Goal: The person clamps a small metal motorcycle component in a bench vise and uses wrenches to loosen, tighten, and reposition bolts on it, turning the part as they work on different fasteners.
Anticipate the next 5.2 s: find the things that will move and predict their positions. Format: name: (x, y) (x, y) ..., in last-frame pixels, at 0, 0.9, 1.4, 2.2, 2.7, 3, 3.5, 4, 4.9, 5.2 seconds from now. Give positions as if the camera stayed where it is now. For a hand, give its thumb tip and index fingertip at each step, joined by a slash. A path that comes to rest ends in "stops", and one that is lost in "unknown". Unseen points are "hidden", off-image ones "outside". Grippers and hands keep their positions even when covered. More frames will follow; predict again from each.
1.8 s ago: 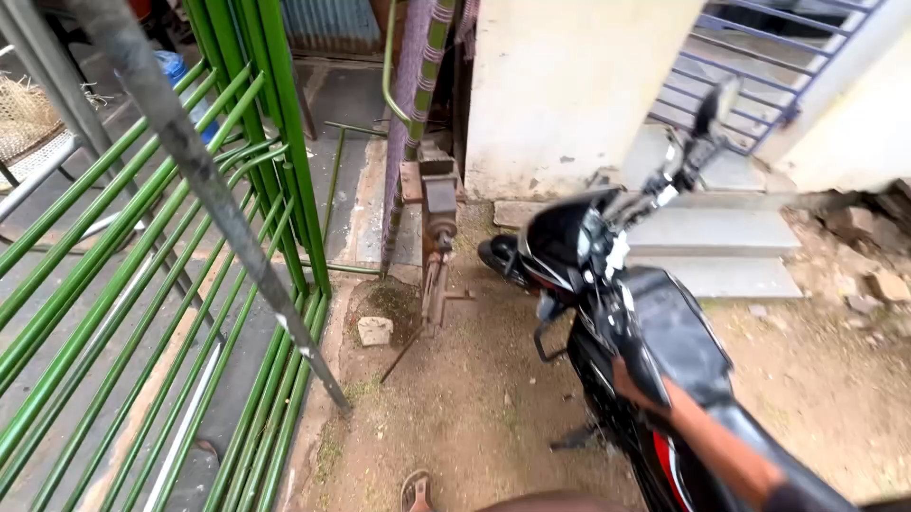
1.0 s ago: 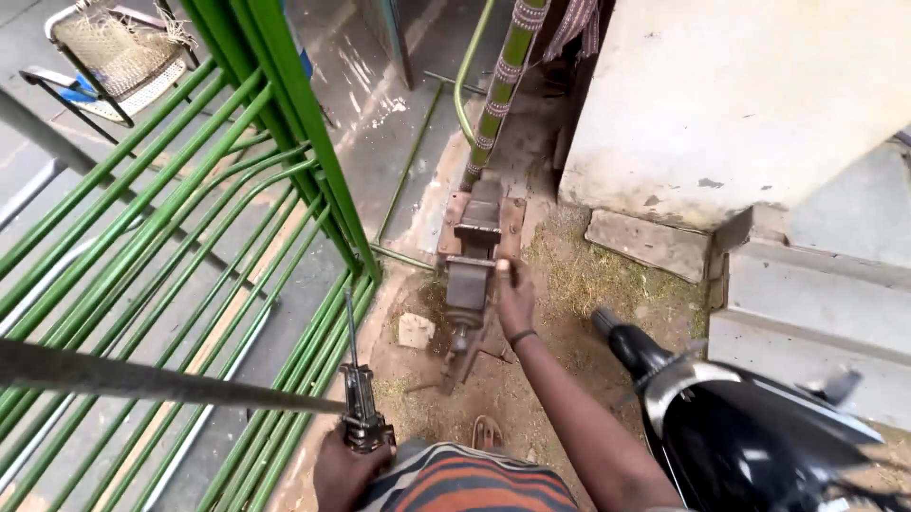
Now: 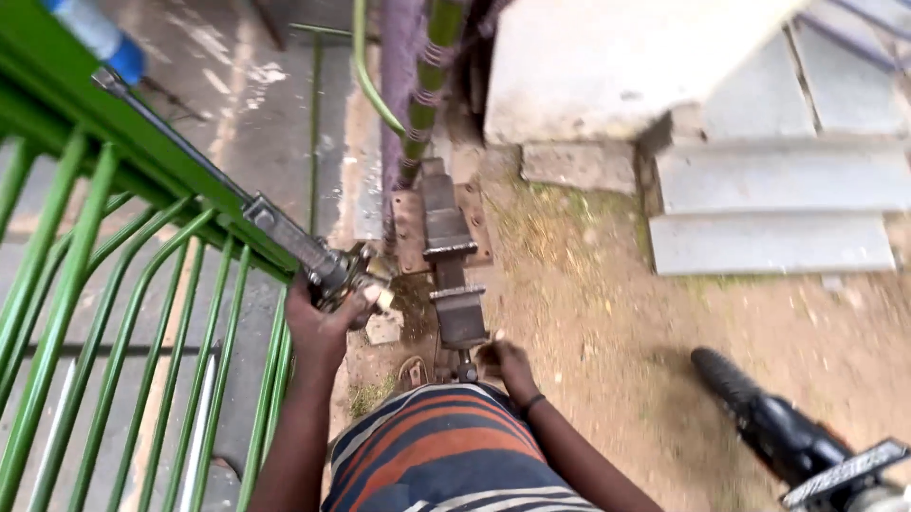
metal rotor with bearing puller attached: (322, 265) (336, 192) (196, 167) (204, 169) (246, 159) (256, 153) (249, 168) (235, 180) (314, 179) (401, 208)
bench vise handle: (481, 358) (485, 354) (479, 365) (460, 373) (519, 361) (450, 370) (452, 379) (455, 379) (498, 364) (503, 365)
left hand: (367, 297)/(337, 265) (350, 229)/(369, 191) (151, 234)/(210, 150) (179, 205)/(223, 138) (247, 197)/(262, 132) (246, 187)/(275, 133) (238, 215)/(268, 149) (223, 236)/(271, 161) (330, 197)/(320, 149) (425, 234)/(398, 190)
right hand: (506, 328)/(492, 333) (539, 360)/(511, 344) (455, 373)/(469, 359) (446, 375)/(425, 368) (534, 367)/(534, 342) (419, 379)/(411, 372) (468, 390)/(463, 368) (475, 395)/(465, 373) (493, 376)/(493, 359) (546, 362)/(540, 364)

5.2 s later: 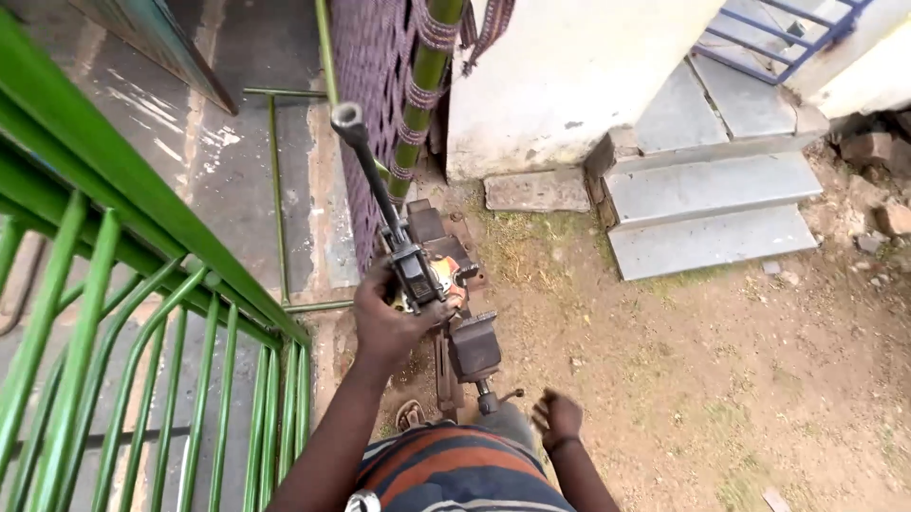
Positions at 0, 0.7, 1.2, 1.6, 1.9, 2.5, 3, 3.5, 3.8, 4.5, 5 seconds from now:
metal rotor with bearing puller attached: (417, 277) (460, 307) (462, 306) (461, 300) (455, 286) (450, 285) (462, 296) (474, 312) (472, 320) (446, 291) (451, 278)
bench vise handle: (505, 397) (508, 413) (508, 421) (455, 429) (454, 426) (465, 422) (474, 441) (500, 427) (538, 429) (463, 430) (481, 406)
left hand: (444, 301)/(412, 259) (478, 324)/(453, 285) (475, 326)/(453, 285) (481, 324)/(455, 282) (476, 319)/(448, 274) (461, 313)/(441, 268) (470, 320)/(460, 278) (500, 333)/(465, 293) (496, 335)/(461, 294) (465, 311)/(439, 273) (470, 296)/(452, 259)
right hand: (547, 389)/(540, 391) (534, 383)/(525, 387) (549, 410)/(529, 413) (466, 436)/(441, 431) (426, 442)/(432, 404) (489, 407)/(450, 414) (462, 447)/(426, 455) (482, 444)/(502, 410) (588, 422)/(548, 409) (450, 439)/(440, 420) (489, 413)/(440, 419)

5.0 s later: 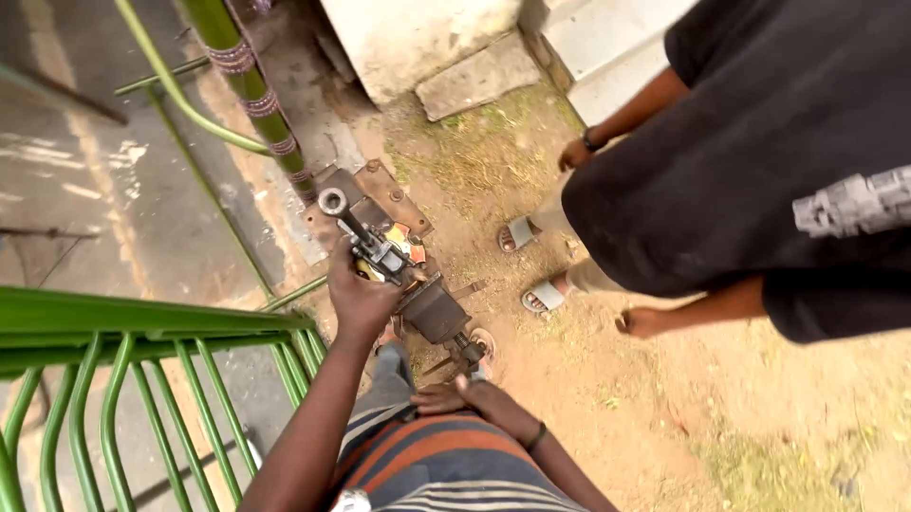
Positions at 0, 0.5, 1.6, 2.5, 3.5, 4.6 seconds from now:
metal rotor with bearing puller attached: (384, 256) (408, 264) (425, 266) (433, 261) (426, 256) (436, 277)
bench vise handle: (464, 370) (463, 376) (472, 385) (415, 340) (415, 340) (472, 378)
left hand: (412, 266)/(376, 236) (430, 272)/(393, 243) (433, 284)/(409, 238) (418, 302)/(396, 222) (440, 295)/(441, 253) (440, 298)/(442, 252)
right hand: (472, 376)/(430, 394) (463, 375)/(435, 377) (486, 404)/(474, 383) (423, 250)/(432, 236) (519, 312)/(512, 292) (441, 406)/(444, 411)

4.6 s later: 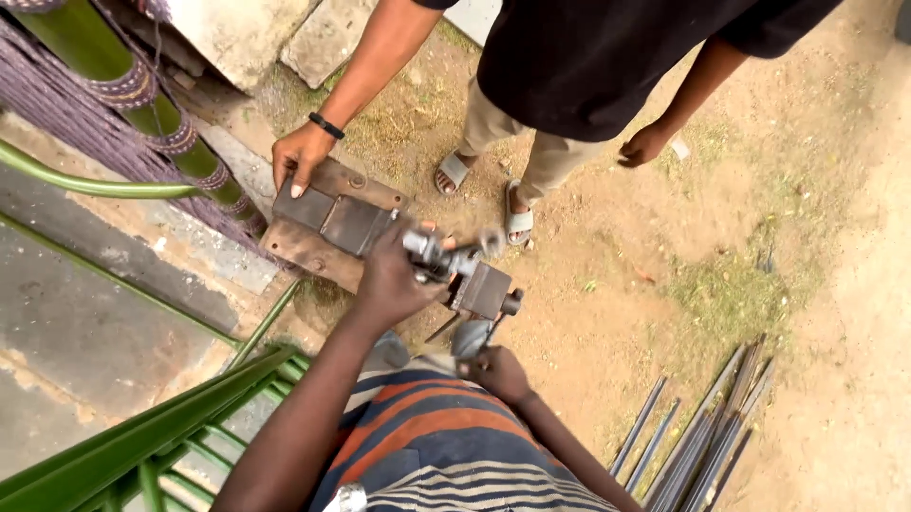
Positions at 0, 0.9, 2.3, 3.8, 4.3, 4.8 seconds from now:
metal rotor with bearing puller attached: (436, 257) (429, 241) (441, 236) (431, 228) (422, 220) (431, 227)
bench vise handle: (492, 330) (503, 314) (509, 344) (527, 297) (514, 297) (499, 305)
left hand: (448, 276)/(430, 230) (456, 277)/(424, 224) (461, 250)/(447, 233) (456, 239)/(448, 208) (445, 235)/(440, 208) (453, 241)/(443, 215)
right hand: (468, 367)/(470, 370) (482, 319)/(481, 318) (499, 421)/(494, 413) (578, 244)/(557, 267) (534, 291)/(519, 284) (479, 317)/(473, 318)

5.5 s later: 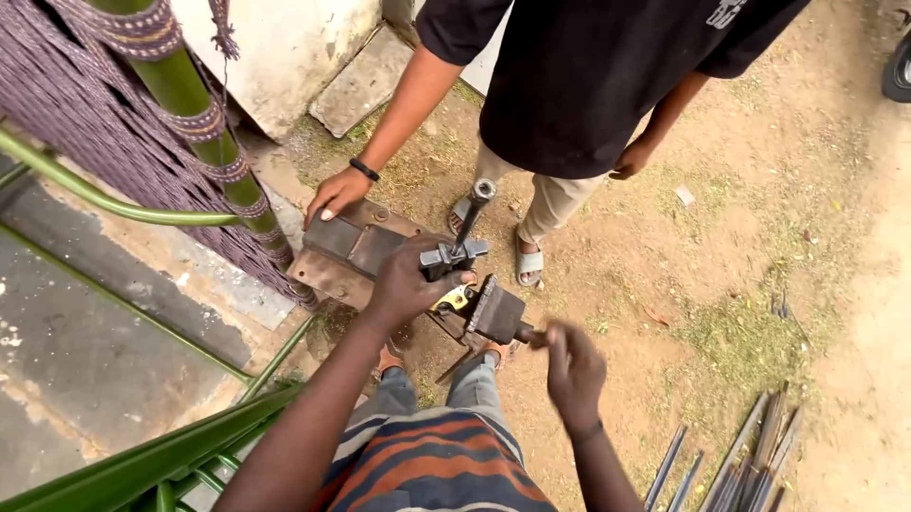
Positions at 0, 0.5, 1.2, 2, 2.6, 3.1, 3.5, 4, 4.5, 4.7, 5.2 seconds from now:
bench vise handle: (542, 338) (517, 349) (534, 365) (500, 367) (544, 305) (497, 358) (523, 362) (514, 336) (499, 372) (507, 375) (507, 371)
left hand: (474, 281)/(458, 258) (472, 285)/(459, 262) (479, 288)/(472, 264) (469, 273)/(457, 246) (472, 277)/(461, 261) (474, 269)/(461, 239) (475, 269)/(461, 241) (472, 273)/(462, 244) (470, 272)/(454, 247) (469, 270)/(456, 257) (467, 265)/(449, 245)
right hand: (548, 331)/(541, 326) (501, 340)/(492, 336) (519, 391)/(516, 382) (492, 408)/(471, 412) (567, 270)/(565, 291) (480, 397)/(478, 388) (519, 370)/(511, 379) (517, 308)/(507, 310) (477, 401)/(467, 421) (484, 412)/(478, 420) (477, 406)/(509, 410)

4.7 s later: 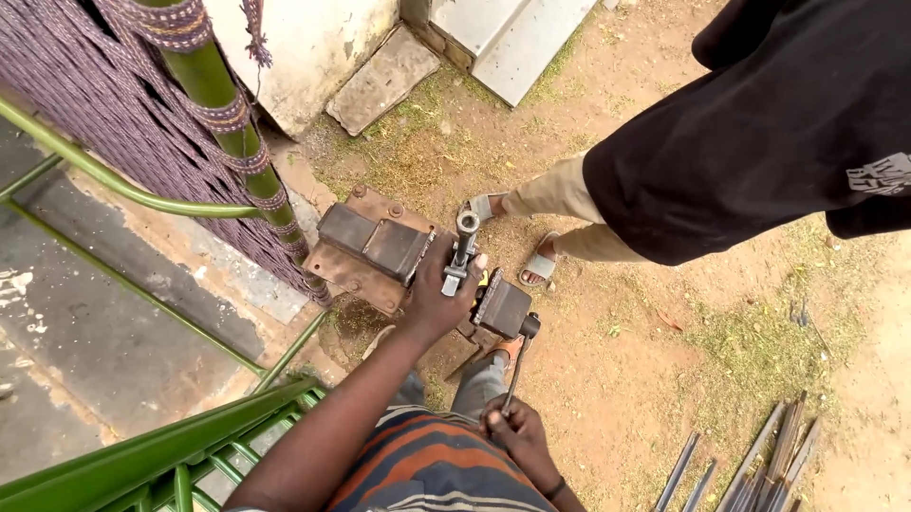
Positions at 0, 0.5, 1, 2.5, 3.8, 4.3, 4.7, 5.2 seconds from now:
metal rotor with bearing puller attached: (460, 266) (461, 263) (472, 262) (465, 260) (469, 271) (465, 275) (470, 271) (479, 268)
bench vise handle: (515, 373) (515, 367) (521, 359) (519, 357) (545, 343) (540, 345) (553, 331) (571, 302)
left hand: (478, 265)/(465, 252) (477, 260)/(459, 240) (495, 258)/(474, 236) (484, 252)/(472, 237) (495, 254)/(479, 259) (490, 251)/(478, 249) (492, 252)/(484, 242) (495, 264)/(491, 254)
right hand: (492, 409)/(485, 417) (485, 402)/(517, 407) (493, 392)/(500, 384) (496, 380)/(510, 384) (564, 337)/(544, 367) (545, 345)/(545, 376) (568, 323)/(555, 342) (591, 269)/(591, 305)

